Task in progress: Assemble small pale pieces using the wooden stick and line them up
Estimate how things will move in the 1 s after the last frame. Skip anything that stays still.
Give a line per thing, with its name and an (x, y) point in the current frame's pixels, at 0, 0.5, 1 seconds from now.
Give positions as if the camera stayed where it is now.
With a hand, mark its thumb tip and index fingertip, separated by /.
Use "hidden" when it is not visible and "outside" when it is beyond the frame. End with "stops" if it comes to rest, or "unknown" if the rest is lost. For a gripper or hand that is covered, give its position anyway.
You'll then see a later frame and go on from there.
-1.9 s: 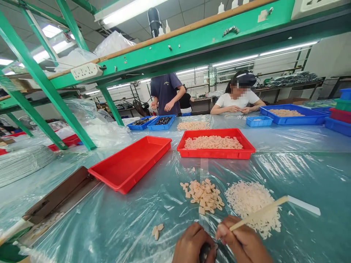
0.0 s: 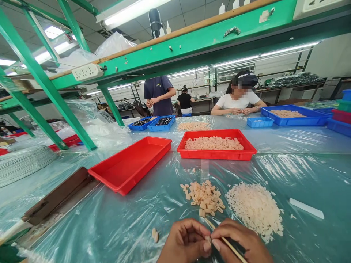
wooden stick: hidden (234, 250) (270, 235)
left hand: (215, 245)/(209, 238) (219, 245)/(215, 242) (219, 250)/(228, 251)

